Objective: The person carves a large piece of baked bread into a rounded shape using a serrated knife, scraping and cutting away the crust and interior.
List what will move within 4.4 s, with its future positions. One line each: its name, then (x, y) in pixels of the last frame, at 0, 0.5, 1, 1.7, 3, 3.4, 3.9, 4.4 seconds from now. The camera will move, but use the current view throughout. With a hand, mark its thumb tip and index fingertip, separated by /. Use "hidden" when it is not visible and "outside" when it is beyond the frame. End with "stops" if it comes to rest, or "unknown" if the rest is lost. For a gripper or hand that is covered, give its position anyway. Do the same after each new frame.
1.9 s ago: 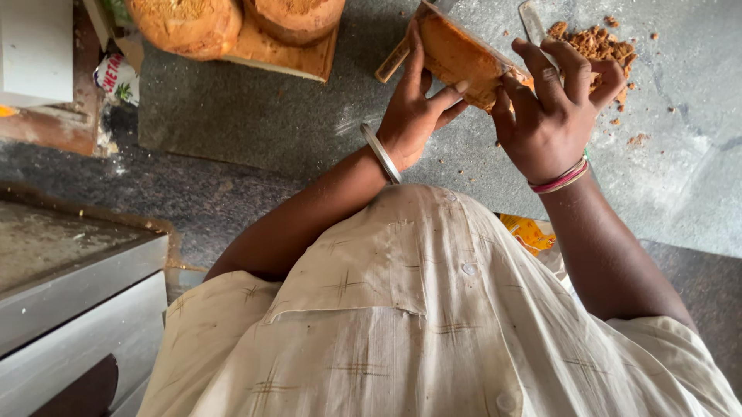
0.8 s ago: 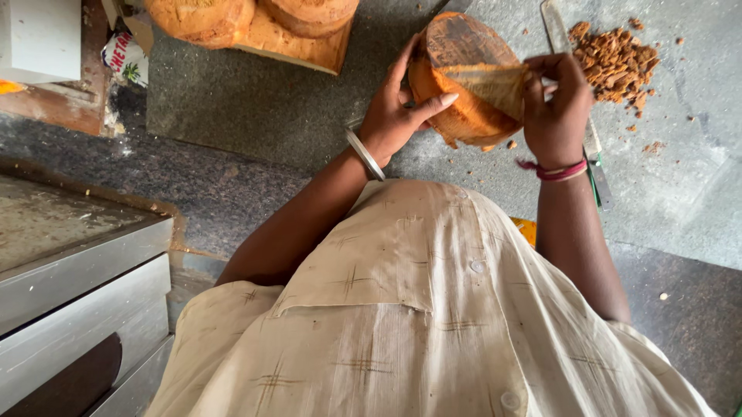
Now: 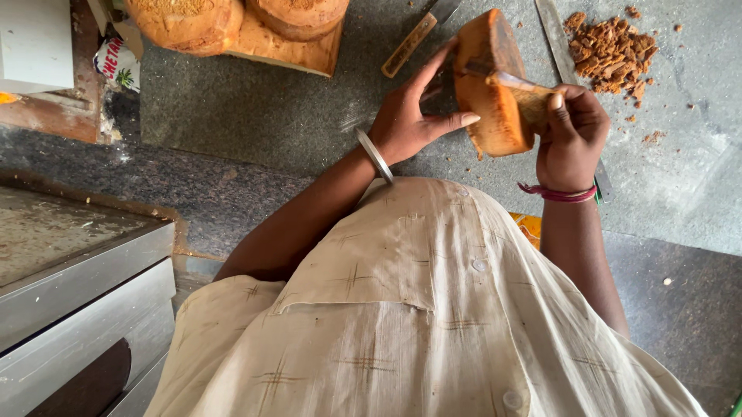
round baked bread: (492, 83) (515, 93) (520, 96) (520, 93) (471, 110) (463, 126) (459, 132) (457, 125)
large newspaper liner sheet: (508, 44) hidden hidden hidden (494, 101) (474, 143) (467, 154) (464, 142)
small torn newspaper liner scrap: (529, 100) (542, 106) (541, 117) (541, 118) hidden hidden hidden hidden
left hand: (476, 123)/(452, 41) (503, 133)/(499, 60) (516, 149)/(528, 66) (506, 142)/(525, 65) (453, 134)/(447, 54) (429, 159)/(461, 79) (435, 170)/(464, 94) (435, 146)/(452, 74)
right hand: (555, 98)/(552, 98) (543, 111)/(555, 83) (519, 119)/(555, 97) (532, 115)/(546, 103) (521, 90)/(539, 60) (501, 137)/(517, 110) (496, 144)/(508, 127) (494, 125)/(506, 131)

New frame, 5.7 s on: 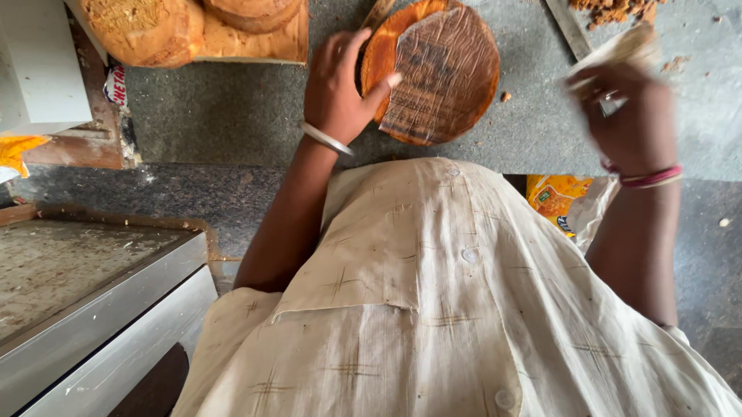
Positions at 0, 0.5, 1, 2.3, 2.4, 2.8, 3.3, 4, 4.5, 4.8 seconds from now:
round baked bread: (430, 72) (434, 67) (414, 72) (414, 72) (414, 72) (415, 78) (425, 95) (440, 142) (442, 151) (443, 166)
large newspaper liner sheet: (441, 74) (446, 65) (443, 56) outside outside outside outside (496, 68) stops
small torn newspaper liner scrap: (614, 58) (490, 129) (490, 149) stops
left hand: (397, 82)/(372, 40) (423, 131)/(423, 122) (423, 79)/(419, 73) unknown
right hand: (589, 98)/(581, 85) (492, 128)/(492, 107) (479, 94)/(476, 75) outside outside outside outside (465, 123)/(475, 105) (504, 136)/(509, 131) (547, 131)/(570, 114)

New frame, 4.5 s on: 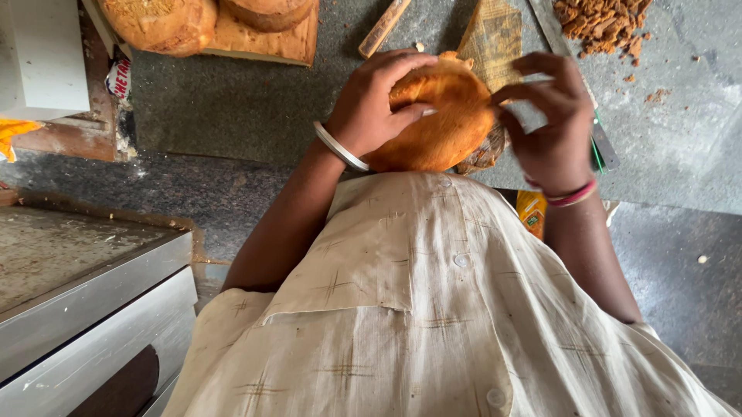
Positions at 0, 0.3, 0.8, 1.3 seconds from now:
round baked bread: (431, 118) (432, 131) (441, 136) (422, 42)
left hand: (431, 110)/(432, 59) (437, 122)/(434, 57) (416, 161)/(425, 103) (403, 71)/(421, 49)
right hand: (493, 110)/(498, 103) (536, 111)/(559, 92) (457, 164)/(468, 118) (444, 70)/(485, 23)

